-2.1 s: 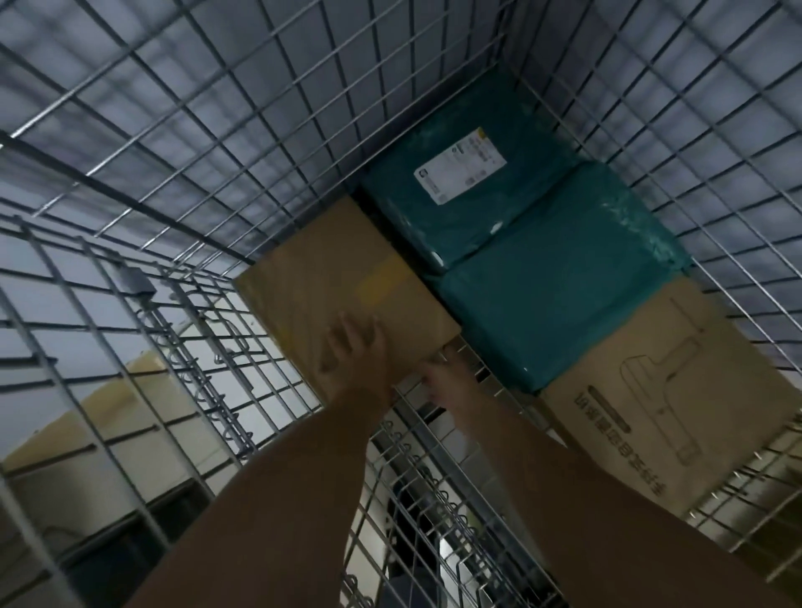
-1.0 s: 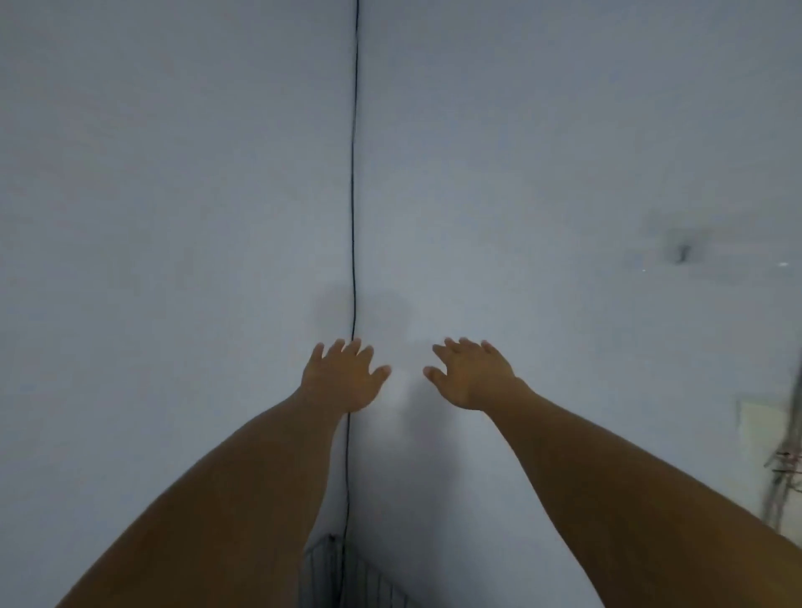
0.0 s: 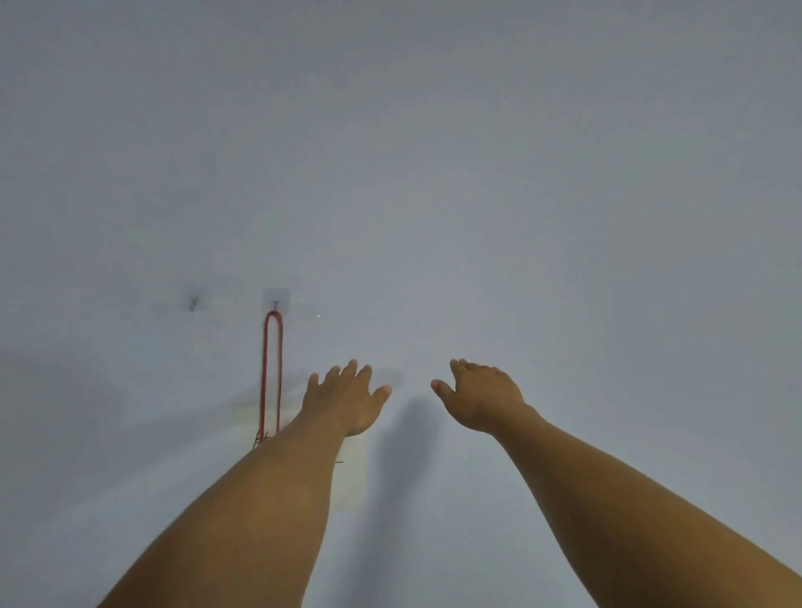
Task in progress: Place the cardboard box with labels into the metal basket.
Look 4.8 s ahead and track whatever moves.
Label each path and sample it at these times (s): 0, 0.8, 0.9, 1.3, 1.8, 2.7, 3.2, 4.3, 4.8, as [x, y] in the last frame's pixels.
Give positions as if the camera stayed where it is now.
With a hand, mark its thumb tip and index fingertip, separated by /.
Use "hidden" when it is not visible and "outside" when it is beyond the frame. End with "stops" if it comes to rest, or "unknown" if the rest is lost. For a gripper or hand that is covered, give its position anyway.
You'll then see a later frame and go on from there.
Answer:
right hand: [438, 379]/[456, 363] outside outside outside outside outside outside outside outside

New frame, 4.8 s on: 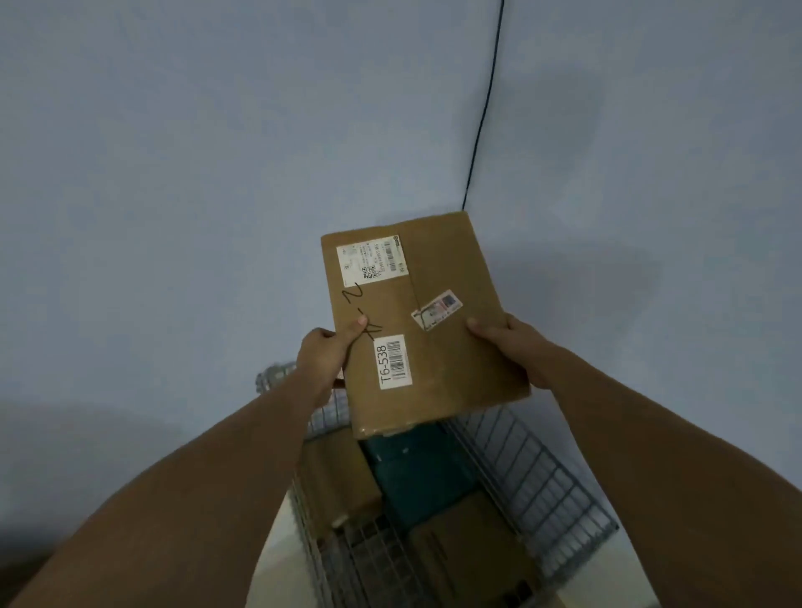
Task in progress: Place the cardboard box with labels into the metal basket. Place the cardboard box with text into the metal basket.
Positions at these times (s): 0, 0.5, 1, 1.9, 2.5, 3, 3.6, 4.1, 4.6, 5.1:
cardboard box with white labels: [420, 322] [403, 517] [382, 570] [378, 568] [375, 571] [377, 562] hidden hidden hidden hidden
left hand: [369, 317]/[355, 338] [366, 530]/[360, 547] outside outside/[356, 601] outside/[351, 606] [370, 583]/[361, 568] [387, 274]/[376, 255] outside unknown
right hand: [460, 322]/[482, 320] [427, 521]/[446, 528] [409, 582]/[422, 580] [415, 585]/[425, 568] [414, 594]/[423, 564] [405, 555]/[408, 549] [418, 267]/[428, 252] outside unknown

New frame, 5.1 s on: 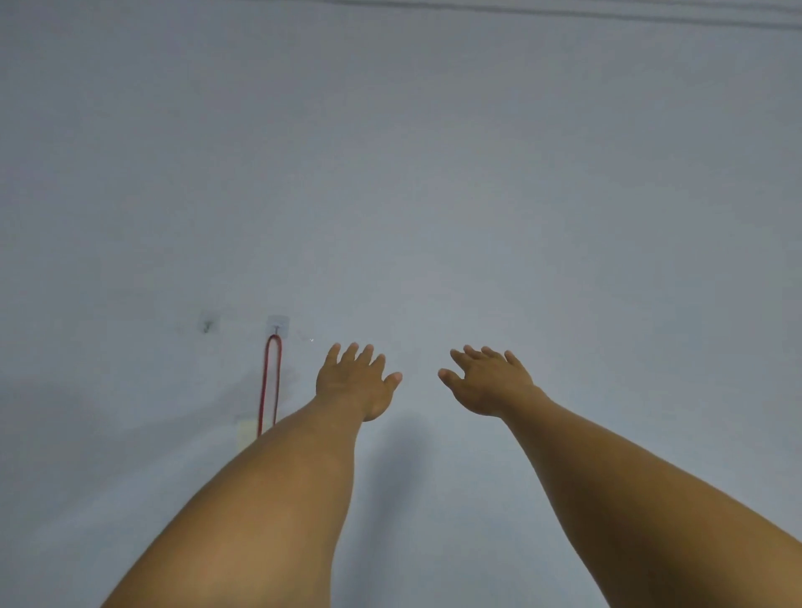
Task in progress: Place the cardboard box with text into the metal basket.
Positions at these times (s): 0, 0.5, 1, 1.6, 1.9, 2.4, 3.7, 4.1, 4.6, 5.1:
left hand: [395, 369]/[379, 350] [418, 439]/[402, 422] outside outside outside outside outside outside outside outside
right hand: [445, 367]/[455, 347] [463, 440]/[478, 426] outside outside outside outside outside/[4, 368] outside outside outside

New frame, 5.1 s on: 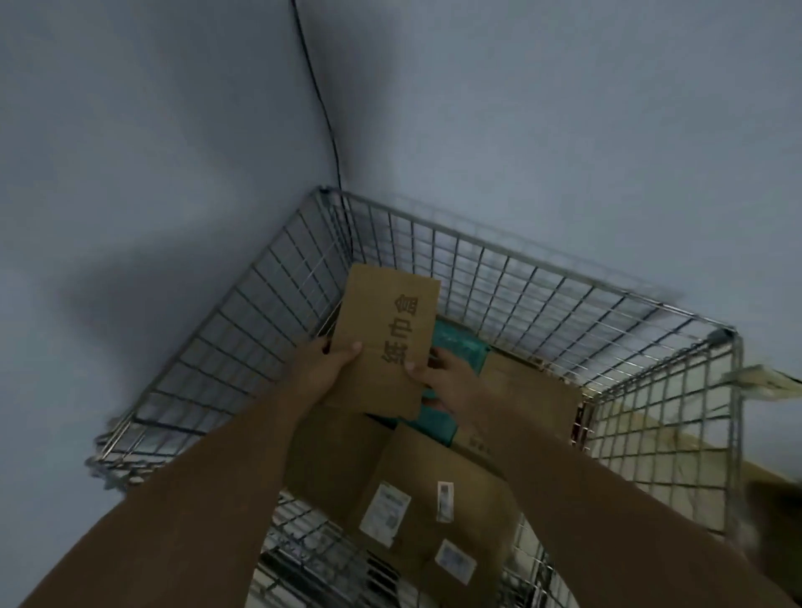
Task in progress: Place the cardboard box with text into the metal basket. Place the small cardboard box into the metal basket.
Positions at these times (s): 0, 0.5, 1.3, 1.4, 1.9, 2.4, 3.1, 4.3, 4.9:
cardboard box with three printed Chinese characters: [382, 341] [363, 332] [360, 309] [358, 307] hidden hidden hidden hidden hidden
left hand: [364, 338]/[352, 337] [338, 329]/[332, 316] [352, 305]/[352, 281] [356, 285]/[351, 262] outside unknown
right hand: [402, 362]/[412, 348] [357, 364]/[377, 343] [368, 321]/[380, 306] [373, 296]/[382, 283] outside unknown

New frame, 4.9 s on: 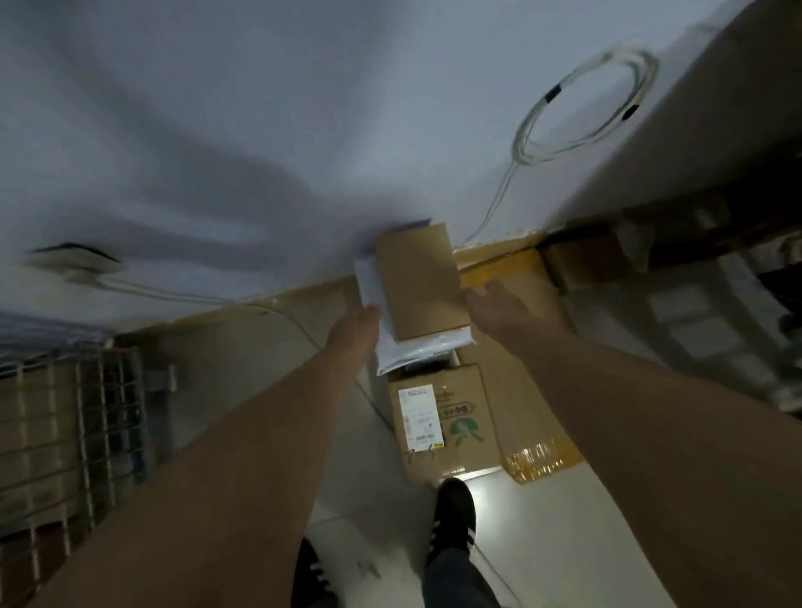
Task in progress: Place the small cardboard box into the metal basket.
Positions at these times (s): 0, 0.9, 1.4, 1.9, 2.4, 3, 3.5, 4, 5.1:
small plain cardboard box: [421, 281] [431, 277] hidden hidden hidden hidden hidden hidden outside
left hand: [375, 303]/[369, 317] [421, 304]/[405, 288] [228, 299]/[200, 146] unknown
right hand: [462, 285]/[488, 285] [451, 299]/[469, 277] [487, 302]/[531, 204] unknown

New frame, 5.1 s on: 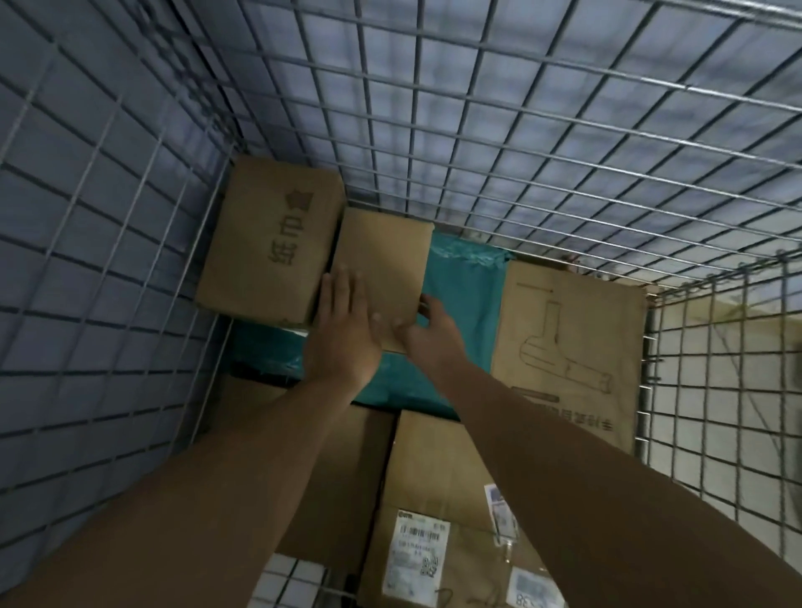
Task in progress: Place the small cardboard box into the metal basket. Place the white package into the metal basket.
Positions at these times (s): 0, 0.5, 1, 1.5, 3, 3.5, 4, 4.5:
right hand: [395, 321]/[413, 295] [415, 311]/[424, 294] unknown

